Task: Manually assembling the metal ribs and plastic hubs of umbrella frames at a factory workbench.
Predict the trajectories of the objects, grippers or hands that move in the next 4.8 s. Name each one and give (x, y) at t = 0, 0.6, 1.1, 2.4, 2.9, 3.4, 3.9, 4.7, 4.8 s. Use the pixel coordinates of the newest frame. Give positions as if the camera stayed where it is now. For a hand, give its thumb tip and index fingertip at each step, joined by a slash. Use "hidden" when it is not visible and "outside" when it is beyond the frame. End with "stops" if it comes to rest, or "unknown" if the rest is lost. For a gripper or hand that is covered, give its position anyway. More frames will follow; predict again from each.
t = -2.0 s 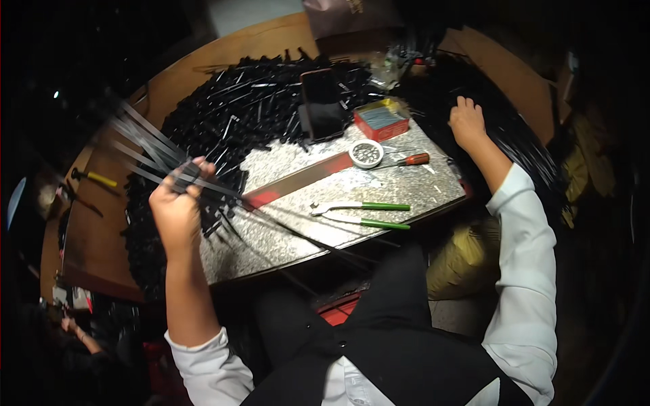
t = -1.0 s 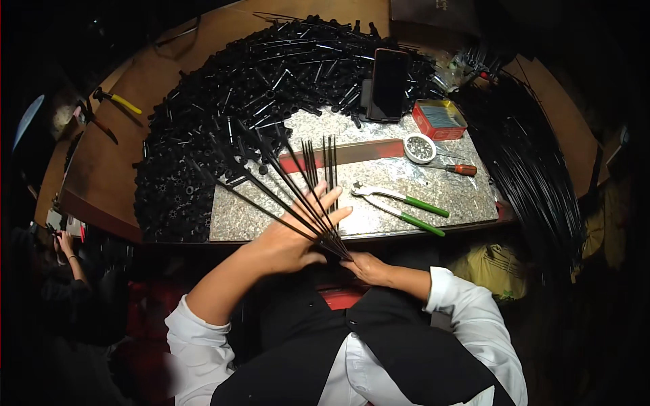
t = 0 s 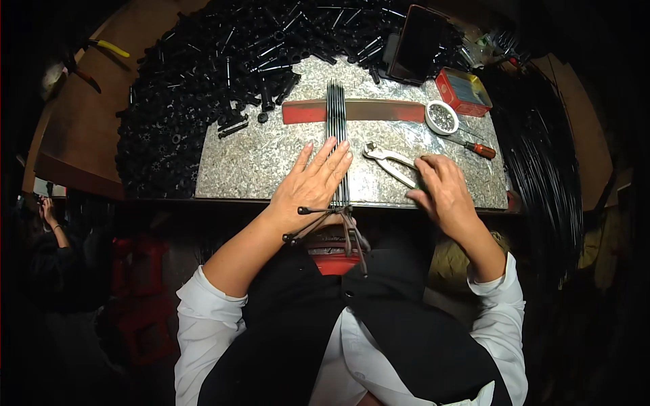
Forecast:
right hand: (416, 192)/(421, 161) (472, 95)/(478, 91) (467, 91)/(463, 91) (373, 97)/(363, 89) (369, 95)/(357, 87) (373, 95)/(371, 91) (372, 95)/(370, 93) (370, 95)/(351, 82) (392, 83)/(375, 69)

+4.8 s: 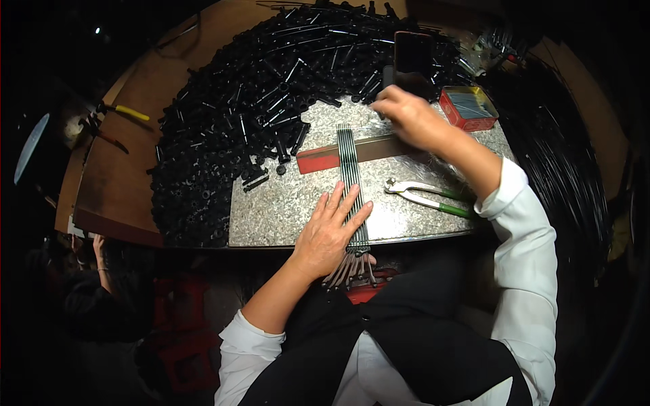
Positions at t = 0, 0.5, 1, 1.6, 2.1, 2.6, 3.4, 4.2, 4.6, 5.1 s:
short thin metal wire: hidden hidden hidden (354, 126) (353, 127) (353, 127) (352, 126) (350, 127) (346, 127) (341, 127)
left hand: (372, 255)/(368, 200) (354, 229)/(368, 201) (345, 226)/(361, 198) (363, 237)/(362, 198) unknown
right hand: (395, 116)/(375, 106) (481, 105)/(478, 104) (420, 114)/(402, 106) (383, 127)/(366, 118) (381, 127)/(364, 119) (374, 128)/(367, 124) (384, 127)/(360, 118) (377, 125)/(358, 117) (374, 125)/(354, 117) (375, 128)/(345, 117)

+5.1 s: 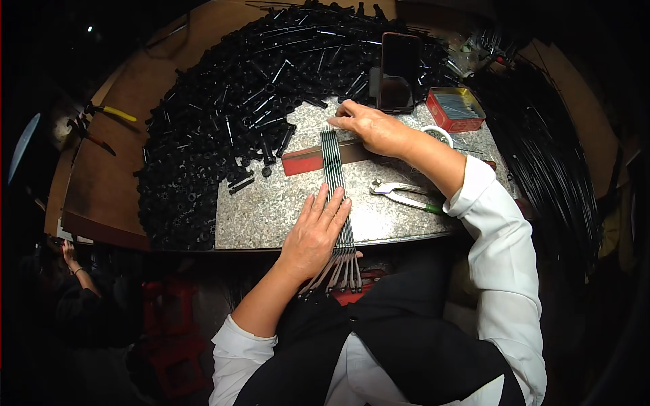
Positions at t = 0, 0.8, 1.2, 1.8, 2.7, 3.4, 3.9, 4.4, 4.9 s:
bundle of black metal umbrella ribs: (338, 209) (338, 207) (325, 236) (320, 254) (325, 256) (332, 231) (374, 264) (298, 201) (340, 233)
short thin metal wire: hidden hidden (451, 91) (385, 234) (380, 246) (323, 286) hidden hidden hidden
left hand: (350, 241)/(348, 200) (344, 244)/(352, 199) (362, 315)/(380, 208) (360, 262)/(374, 235) (371, 278)/(382, 250) (378, 283)/(385, 247) (379, 263)/(384, 213) (293, 156)/(304, 165) (272, 219)/(292, 213)
right hand: (362, 130)/(332, 118) (468, 106)/(466, 101) (455, 119)/(448, 109) (437, 245)/(403, 238) (426, 253)/(399, 248) (367, 289)/(347, 278) (552, 194)/(509, 159) (457, 29)/(441, 19) (373, 221)/(340, 222)

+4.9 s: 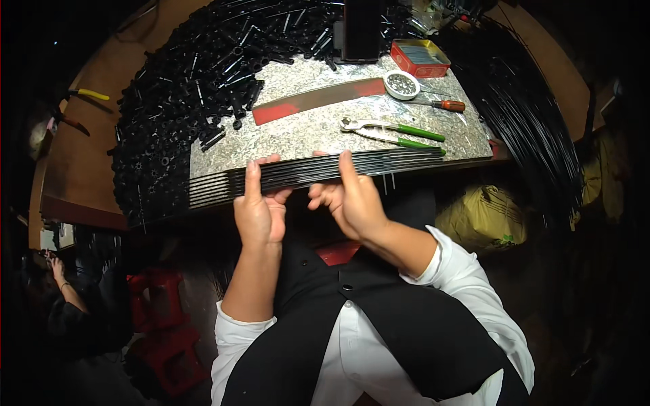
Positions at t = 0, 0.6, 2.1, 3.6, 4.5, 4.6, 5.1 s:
bundle of black metal umbrella ribs: (315, 171) (354, 151) (329, 214) (325, 214) (320, 213) stops
small black plastic notched hub: hidden hidden hidden (272, 135) (288, 141) stops
left hand: (246, 164)/(265, 158) (280, 150)/(252, 105) (181, 112)/(184, 100) (266, 135)/(268, 115) (279, 143)/(283, 122) (280, 142)/(284, 122) (282, 142)/(289, 123)
right hand: (347, 153)/(314, 159) (340, 173)/(339, 162) (319, 172)/(322, 180) (313, 170)/(313, 179) (306, 170)/(305, 178) stops

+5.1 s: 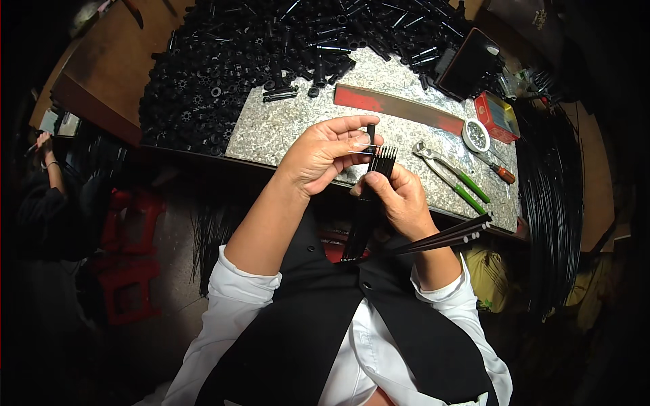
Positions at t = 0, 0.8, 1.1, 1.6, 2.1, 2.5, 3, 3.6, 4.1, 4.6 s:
left hand: (363, 138)/(374, 121) (367, 162)/(375, 146) (368, 167)/(379, 150) (362, 156)/(377, 155) (351, 153)/(372, 154) (351, 153)/(374, 153) (352, 153)/(370, 149) stops
right hand: (368, 175)/(362, 179) (363, 182)/(361, 176) (367, 183)/(365, 185) (364, 180)/(374, 193) (367, 178)/(374, 196) (369, 176)/(369, 194) (363, 177)/(361, 192) (361, 177)/(362, 193) (365, 178)/(359, 186) (365, 178)/(357, 186)

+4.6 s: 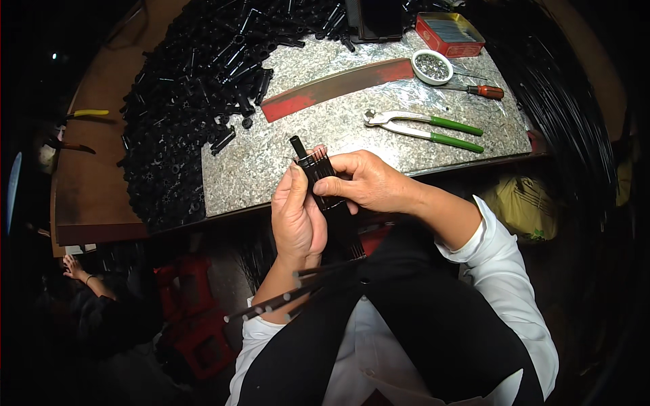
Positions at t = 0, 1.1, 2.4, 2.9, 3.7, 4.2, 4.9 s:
small black plastic notched hub: (301, 152) (321, 155) (318, 147) (322, 151) (322, 152) (316, 151) (311, 157)
long black plastic runner hub: hidden hidden (297, 104) (298, 125) (296, 134) (295, 125) (299, 126)
left hand: (289, 168)/(311, 152) (302, 170)/(325, 156) (305, 162)/(335, 142) (311, 164)/(343, 157) (311, 164)/(346, 157) (303, 161)/(329, 148) (301, 165)/(326, 146)
right hand: (314, 187)/(316, 194) (329, 194)/(334, 195) (301, 115)/(278, 74) (302, 138)/(281, 99) (302, 133)/(279, 115) (303, 142)/(283, 89) (310, 176)/(306, 157)

